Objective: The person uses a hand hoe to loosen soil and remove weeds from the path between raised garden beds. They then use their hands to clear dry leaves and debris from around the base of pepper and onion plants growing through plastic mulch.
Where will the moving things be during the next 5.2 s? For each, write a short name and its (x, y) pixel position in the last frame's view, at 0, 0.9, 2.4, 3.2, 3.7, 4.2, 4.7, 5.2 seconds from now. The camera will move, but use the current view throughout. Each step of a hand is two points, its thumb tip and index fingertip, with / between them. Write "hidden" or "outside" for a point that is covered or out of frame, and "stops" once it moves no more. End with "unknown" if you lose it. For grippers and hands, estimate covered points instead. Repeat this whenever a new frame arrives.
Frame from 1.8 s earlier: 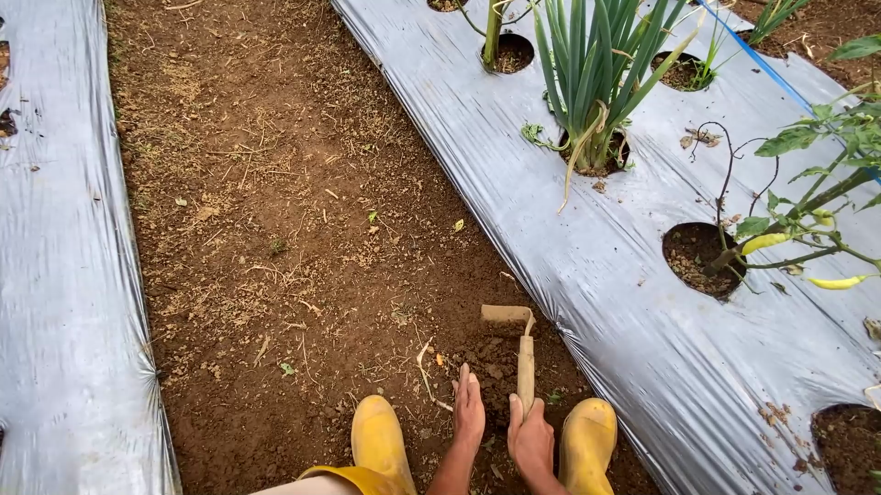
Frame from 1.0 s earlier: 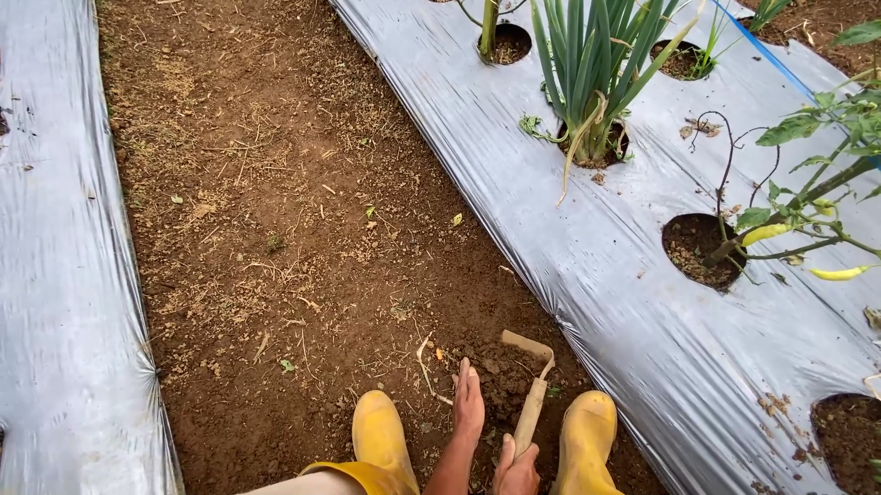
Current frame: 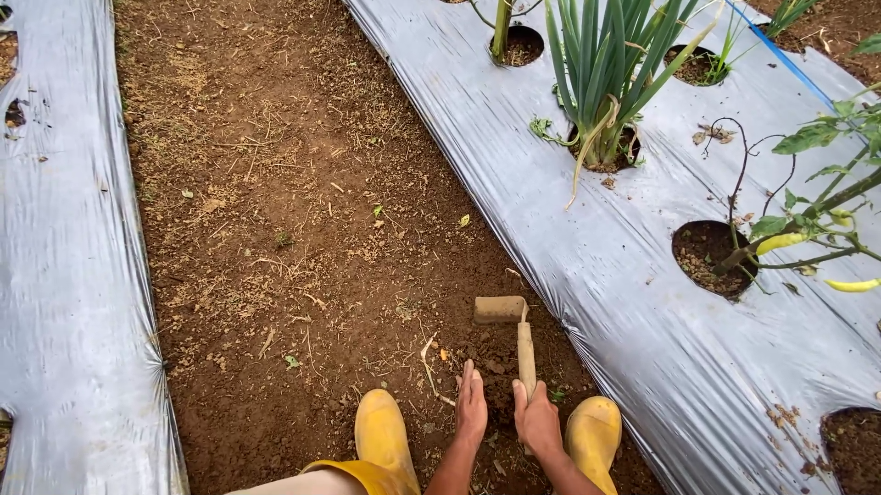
hand hoe with wooden handle: (523, 334) (513, 359) (435, 359) stops
handful of loose soil: hidden hidden (496, 373) (496, 373) (496, 373) (480, 367) (488, 370) (536, 326)
left hand: (473, 375)/(468, 358) (478, 381)/(461, 361) (474, 368)/(463, 352) (484, 371)/(458, 356) (492, 367)/(459, 357) (481, 351)/(465, 337) (477, 359)/(474, 355) (529, 329)/(519, 319)
right hand: (518, 384)/(524, 400) (516, 410)/(525, 423) (493, 413)/(528, 381) (501, 402)/(531, 362) (508, 325)/(515, 305) (484, 332)/(477, 321) (507, 337)/(493, 333) (564, 308)/(552, 301)

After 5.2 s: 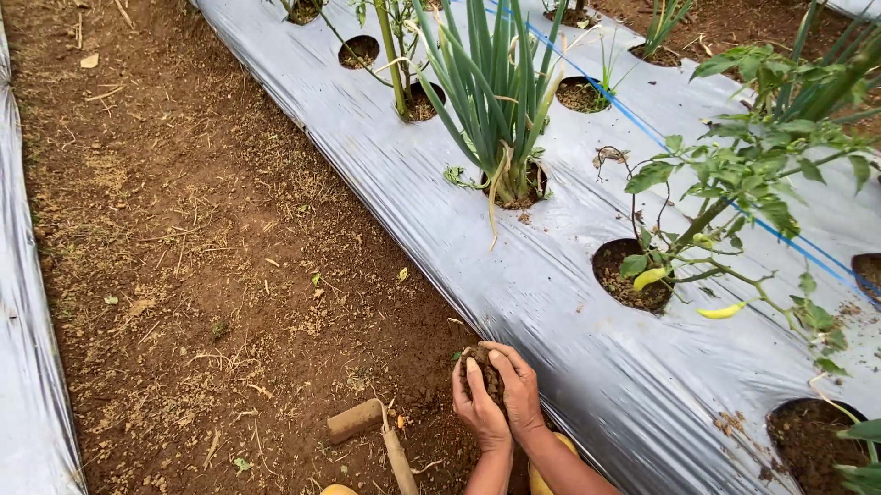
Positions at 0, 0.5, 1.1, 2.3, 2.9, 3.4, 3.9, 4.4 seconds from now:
handful of loose soil: (482, 371) (568, 292) (620, 258) (645, 255) stops
left hand: (473, 377)/(464, 367) (567, 293)/(551, 277) (604, 252)/(611, 239) (614, 274)/(619, 256) (615, 287)/(632, 257) (589, 298)/(613, 284) (591, 289)/(607, 267) (594, 295)/(616, 280)
right hand: (491, 356)/(480, 349) (587, 266)/(581, 260) (613, 260)/(610, 247) (683, 303)/(677, 301) (671, 299)/(688, 279) (625, 303)/(630, 286) (611, 317)/(615, 297) (672, 301)/(689, 289)

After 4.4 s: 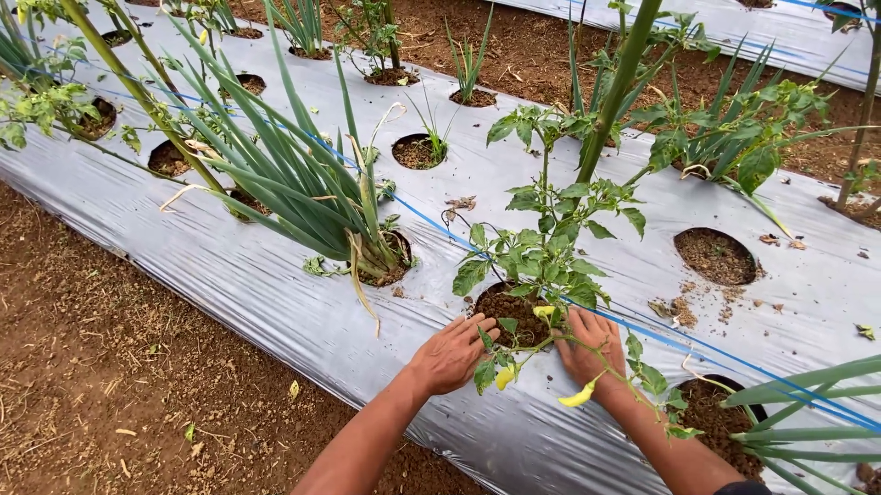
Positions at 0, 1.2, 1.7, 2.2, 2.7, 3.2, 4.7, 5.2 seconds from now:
left hand: (486, 356)/(501, 332) (482, 351)/(481, 338) (473, 364)/(484, 348) (416, 341)/(418, 325) (387, 321)/(373, 293) (393, 297)/(380, 272) (395, 304)/(382, 272) (396, 304)/(384, 279)
right hand: (556, 331)/(565, 315) (551, 338)/(557, 335) (523, 356)/(519, 343) (449, 338)/(448, 334) (402, 281)/(403, 267) (383, 245)/(383, 223) (373, 257)/(362, 239) (374, 267)/(362, 253)

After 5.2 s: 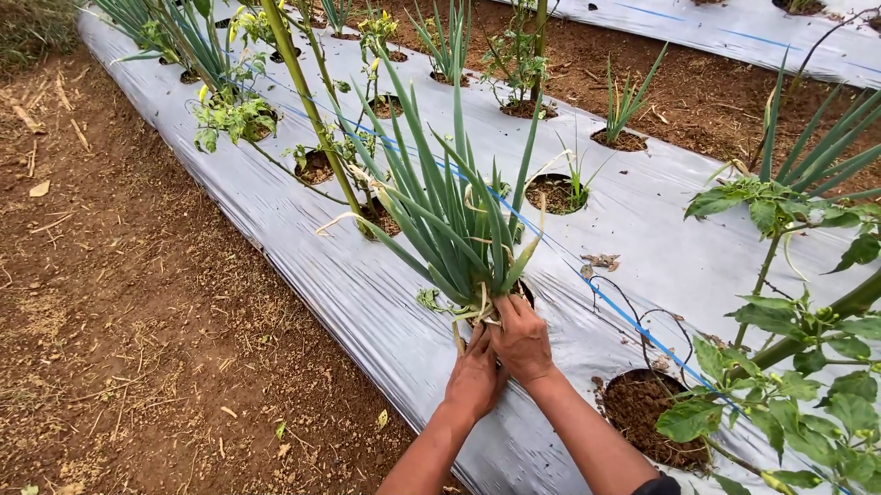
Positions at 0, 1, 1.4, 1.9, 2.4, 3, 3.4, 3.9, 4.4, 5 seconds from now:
green onion stalk with dry leaves: (483, 305) (489, 314) (493, 313) (501, 330) (485, 330) (491, 324) (501, 338) (496, 336) (492, 343) (485, 338)
right hand: (502, 319)/(492, 302) (508, 334)/(497, 320) (515, 342)/(522, 348) (520, 359)/(533, 371) (499, 335)/(476, 316) (499, 333)/(514, 349) (520, 341)/(534, 357) (491, 337)/(518, 320) (502, 319)/(511, 334) (493, 306)/(492, 289)

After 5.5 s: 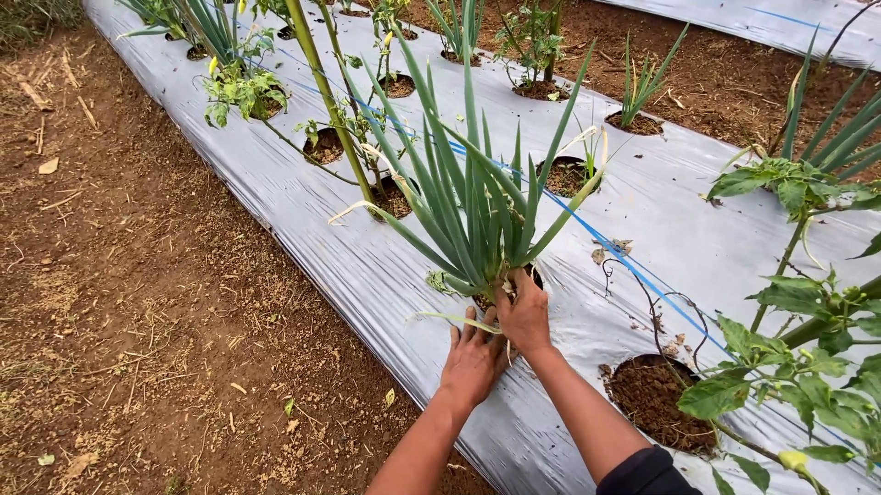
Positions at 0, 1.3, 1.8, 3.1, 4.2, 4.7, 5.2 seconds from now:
green onion stalk with dry leaves: (496, 313) (507, 336) (512, 335) (506, 344) (519, 350) (569, 413) (585, 488)
left hand: (514, 351)/(510, 329) (517, 353)/(515, 322) (514, 352)/(514, 323) (518, 351)/(516, 316) (511, 351)/(515, 319) (546, 382)/(549, 343) (566, 450)/(567, 433)
right hand: (498, 282)/(500, 278) (522, 327)/(531, 331) (526, 282)/(538, 268) (530, 308)/(525, 288) (551, 312)/(542, 314) (581, 369)/(574, 359) (577, 441)/(582, 434)

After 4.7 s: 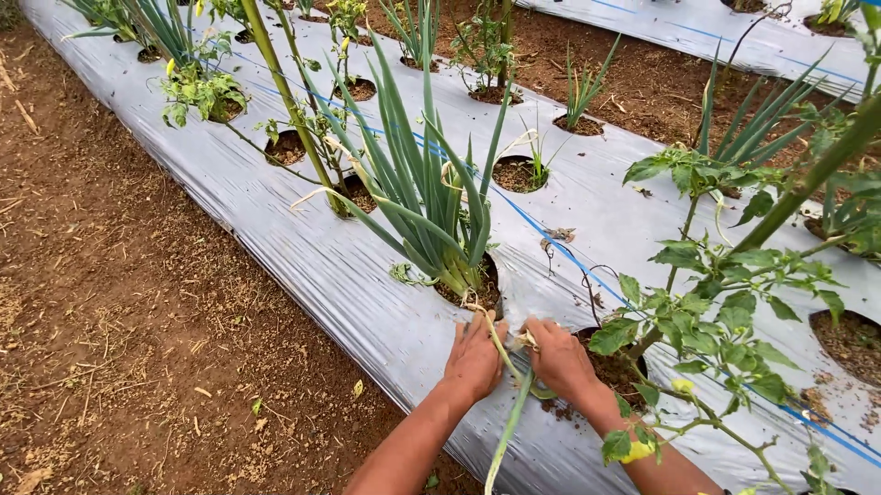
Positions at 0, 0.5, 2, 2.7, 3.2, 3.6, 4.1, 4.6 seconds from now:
green onion stalk with dry leaves: (524, 385) (542, 455) (714, 470) (755, 462) stops
left hand: (503, 359)/(505, 324) (521, 416)/(523, 403) outside outside outside outside outside outside
right hand: (533, 344)/(527, 335) (531, 409)/(536, 402) (700, 462)/(692, 436) outside outside outside outside outside

